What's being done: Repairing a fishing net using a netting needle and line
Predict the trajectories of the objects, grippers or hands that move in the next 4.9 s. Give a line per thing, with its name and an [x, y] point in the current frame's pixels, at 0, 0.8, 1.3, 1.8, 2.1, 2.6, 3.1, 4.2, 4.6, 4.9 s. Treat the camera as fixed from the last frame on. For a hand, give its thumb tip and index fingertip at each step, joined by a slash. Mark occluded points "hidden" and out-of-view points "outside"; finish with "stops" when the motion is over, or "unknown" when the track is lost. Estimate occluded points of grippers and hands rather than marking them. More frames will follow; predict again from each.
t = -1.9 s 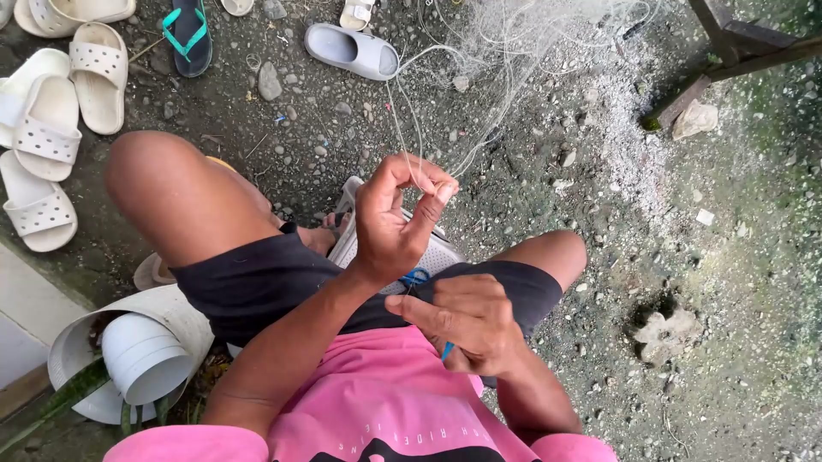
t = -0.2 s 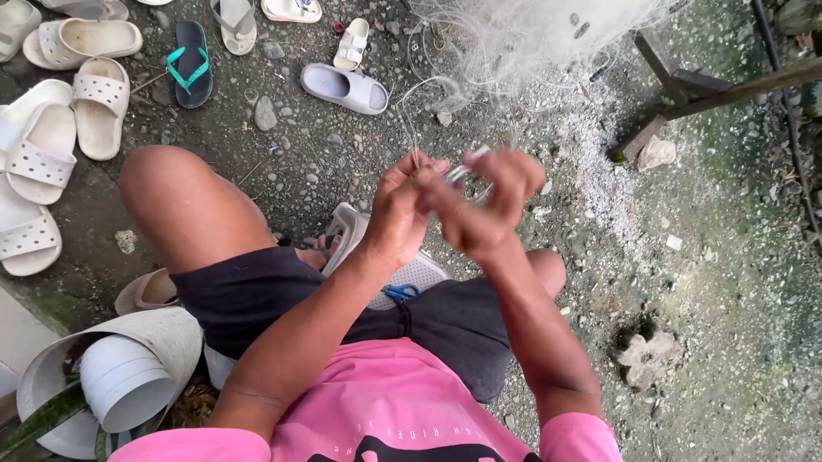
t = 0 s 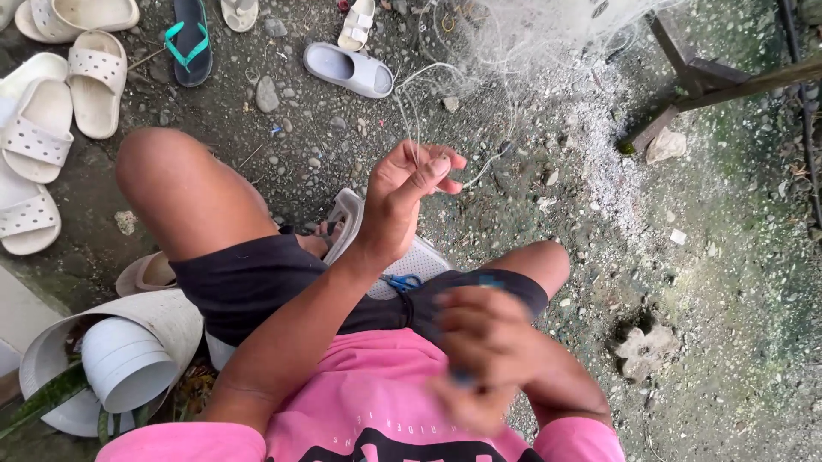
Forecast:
blue netting needle: [462, 375] [568, 237] [482, 183] [477, 188] [491, 199] [519, 222] [484, 188] [585, 165] [578, 151] [581, 159]
white fishing net with weighted line: [430, 160] [402, 165] [436, 170] [440, 165] [421, 159] [433, 171] [435, 170] [448, 188] [438, 186] [437, 186]
left hand: [442, 165]/[427, 178] [406, 154]/[395, 161] [451, 184]/[437, 177] [459, 176]/[442, 165] [431, 163]/[413, 159] [457, 183]/[431, 177] [452, 166]/[435, 173] [466, 200]/[437, 187] [456, 194]/[423, 182] [453, 194]/[424, 182]
right hand: [439, 353]/[444, 314] [542, 241]/[543, 201] [488, 177]/[492, 176] [449, 212]/[445, 200] [488, 370]/[513, 339] [517, 247]/[494, 203] [486, 183]/[501, 179] [546, 172]/[529, 173] [532, 144]/[515, 147] [536, 149]/[520, 152]

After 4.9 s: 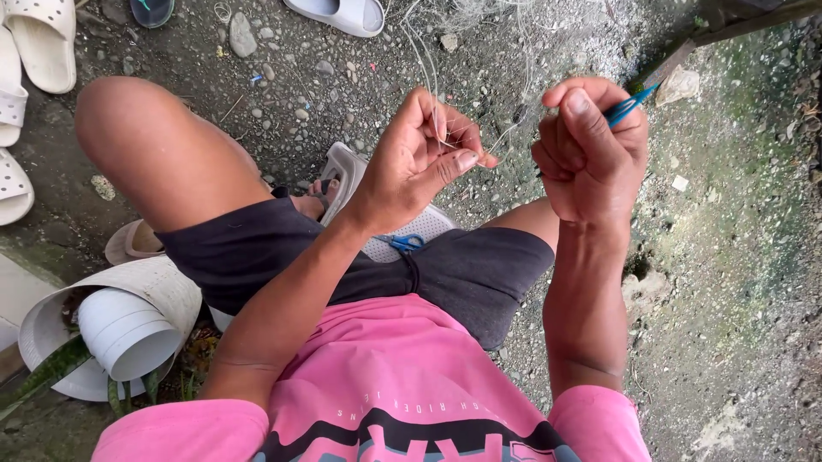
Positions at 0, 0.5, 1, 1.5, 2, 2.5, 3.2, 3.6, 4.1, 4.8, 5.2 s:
blue netting needle: [624, 109] [596, 153] [519, 145] [480, 347] [669, 112] [524, 135] [466, 201] [529, 177] [506, 171] [484, 251] [539, 251]
white fishing net with weighted line: [452, 145] [444, 144] [452, 146] [449, 128] [449, 144] [455, 154] [448, 161] [444, 158] [451, 156] [441, 160] [429, 151]
left hand: [471, 154]/[437, 141] [460, 155]/[432, 140] [461, 154]/[435, 137] [466, 136]/[440, 127] [462, 155]/[442, 138] [466, 158]/[457, 150] [474, 186]/[437, 150] [470, 191]/[427, 149] [475, 161]/[444, 156] [454, 169]/[427, 155] [456, 154]/[418, 145]
right hand: [570, 97]/[550, 102] [528, 156]/[511, 149] [502, 138]/[513, 144] [466, 323]/[468, 319] [610, 110]/[587, 116] [534, 123]/[539, 110] [455, 237]/[449, 229] [538, 184]/[538, 180] [511, 175]/[512, 154] [478, 244]/[463, 222] [510, 261]/[494, 225]

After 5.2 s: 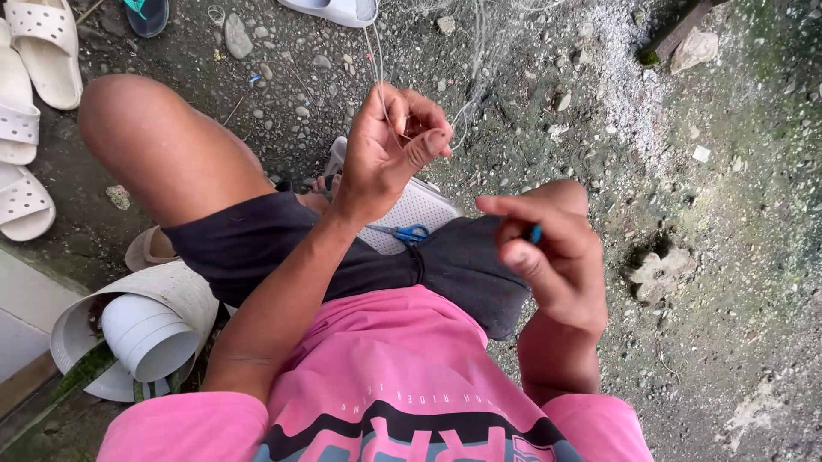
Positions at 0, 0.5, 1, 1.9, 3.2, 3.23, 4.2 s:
blue netting needle: [534, 234] [508, 175] [483, 116] [481, 195] [486, 127] [487, 128] hidden
white fishing net with weighted line: [414, 137] [408, 139] [410, 132] [408, 120] [423, 128] [424, 127] [397, 105]
left hand: [441, 139]/[402, 132] [430, 131]/[407, 141] [433, 128]/[408, 137] [423, 119]/[391, 120] [445, 144]/[408, 116] [447, 143]/[408, 115] [405, 92]/[382, 108]
right hand: [504, 245]/[486, 209] [497, 150]/[481, 125] [487, 108]/[485, 118] [473, 201]/[484, 166] [455, 154]/[452, 112] [457, 153]/[452, 113] [495, 128]/[478, 135]

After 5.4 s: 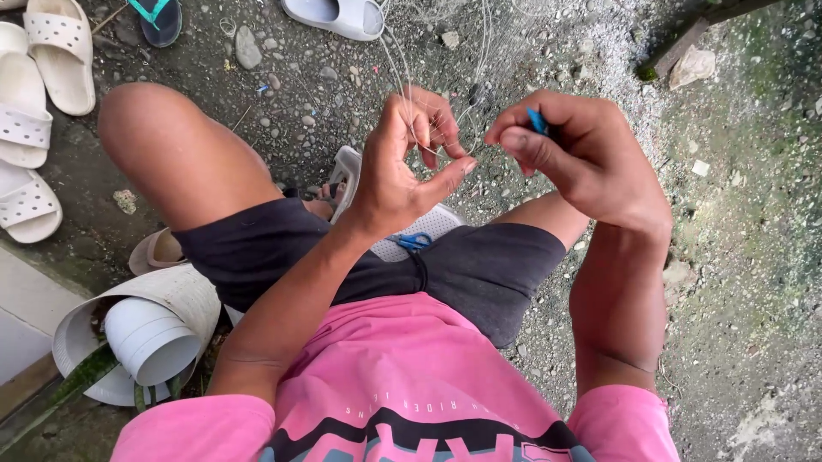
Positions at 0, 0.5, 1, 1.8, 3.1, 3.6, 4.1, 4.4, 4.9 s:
blue netting needle: [537, 122] [466, 252] [481, 260] [512, 146] [504, 155] [504, 155] [682, 276] [531, 195] [490, 290]
white fishing net with weighted line: [434, 150] [426, 157] [422, 162] [436, 134] [439, 135] [440, 131] [445, 151] [449, 159] [450, 156]
left hand: [469, 158]/[422, 146] [457, 162]/[408, 150] [460, 172]/[408, 147] [455, 124]/[421, 128] [465, 127]/[432, 133] [462, 124]/[432, 133] [478, 153]/[438, 144] [471, 165]/[440, 152] [479, 163]/[434, 150]
right hand: [505, 140]/[493, 141] [456, 256]/[435, 230] [441, 249]/[426, 231] [500, 134]/[503, 134] [504, 144]/[494, 141] [488, 142]/[491, 132] [686, 290]/[658, 257] [498, 191]/[511, 173] [469, 260]/[440, 241]

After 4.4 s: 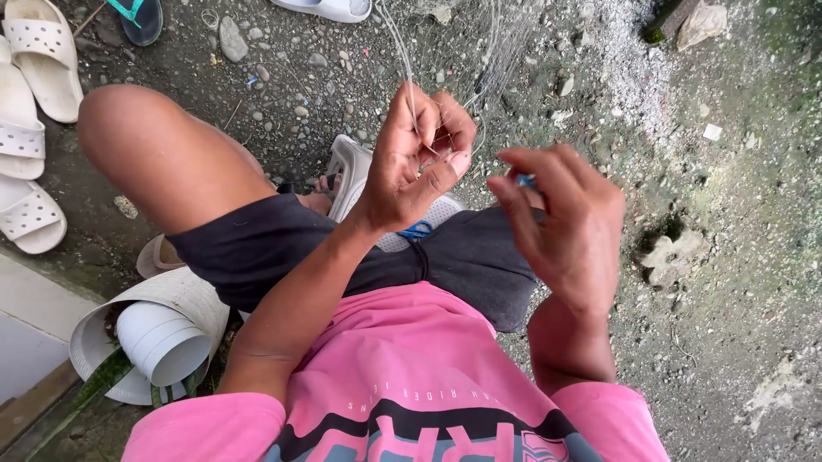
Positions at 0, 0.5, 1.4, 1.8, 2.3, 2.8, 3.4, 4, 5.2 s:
blue netting needle: [525, 181] [488, 283] [344, 150] [357, 145] [375, 166] [370, 172] [389, 193] [357, 146] [320, 156]
small blue-handled scissors: [414, 230] [414, 230] [414, 230] [447, 210] [490, 184] [485, 214] [502, 159] [507, 183] [425, 131]
white fishing net with weighted line: [434, 150] [437, 146] [420, 116] [405, 107] [411, 120] [395, 127] [418, 156] [392, 108] [380, 126]
left hand: [459, 155]/[425, 142] [468, 151]/[419, 140] [410, 104]/[401, 106] [401, 97]/[382, 105] [428, 119]/[401, 122] [437, 138]/[408, 135] [422, 191]/[411, 154] [399, 109]/[409, 127] [375, 116]/[379, 131]
right hand: [491, 179]/[503, 159] [465, 253]/[433, 235] [398, 217]/[416, 174] [418, 182]/[415, 172] [432, 166]/[438, 151] [500, 248]/[447, 173] [485, 146]/[489, 141] [506, 141]/[499, 132] [424, 132]/[422, 123]

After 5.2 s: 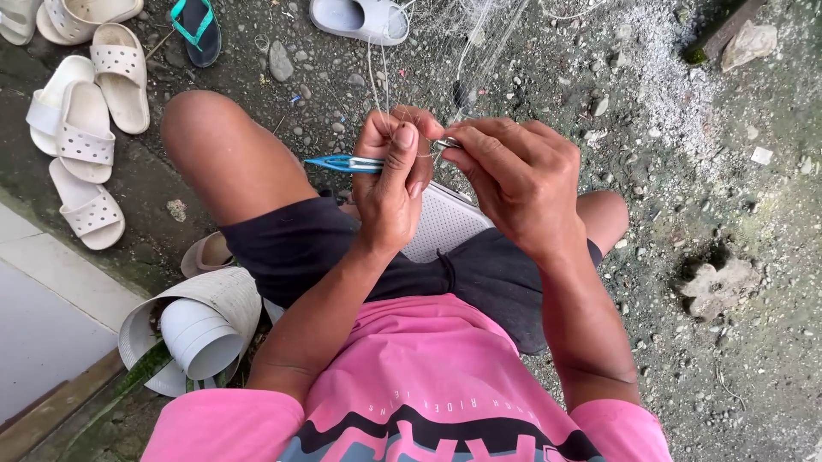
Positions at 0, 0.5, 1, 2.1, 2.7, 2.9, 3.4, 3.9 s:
blue netting needle: [355, 164] [379, 178] [334, 104] [562, 107] [712, 47] [745, 106] [642, 176] [632, 185]
small blue-handled scissors: [452, 144] [460, 136] hidden [439, 238] stops
white fishing net with weighted line: [411, 139] [419, 138] [405, 101] [435, 85] [514, 37] [498, 25] [460, 77] [521, 31]
left hand: [407, 129]/[410, 143] [428, 137]/[429, 147] [379, 74]/[382, 93] [383, 68]/[370, 54] outside outside outside outside
right hand: [451, 144]/[450, 136] [459, 139]/[460, 131] [507, 146]/[500, 136] [558, 85]/[525, 86] [742, 20]/[712, 23] [770, 77]/[770, 60] [647, 147]/[646, 136] [628, 158]/[622, 148]

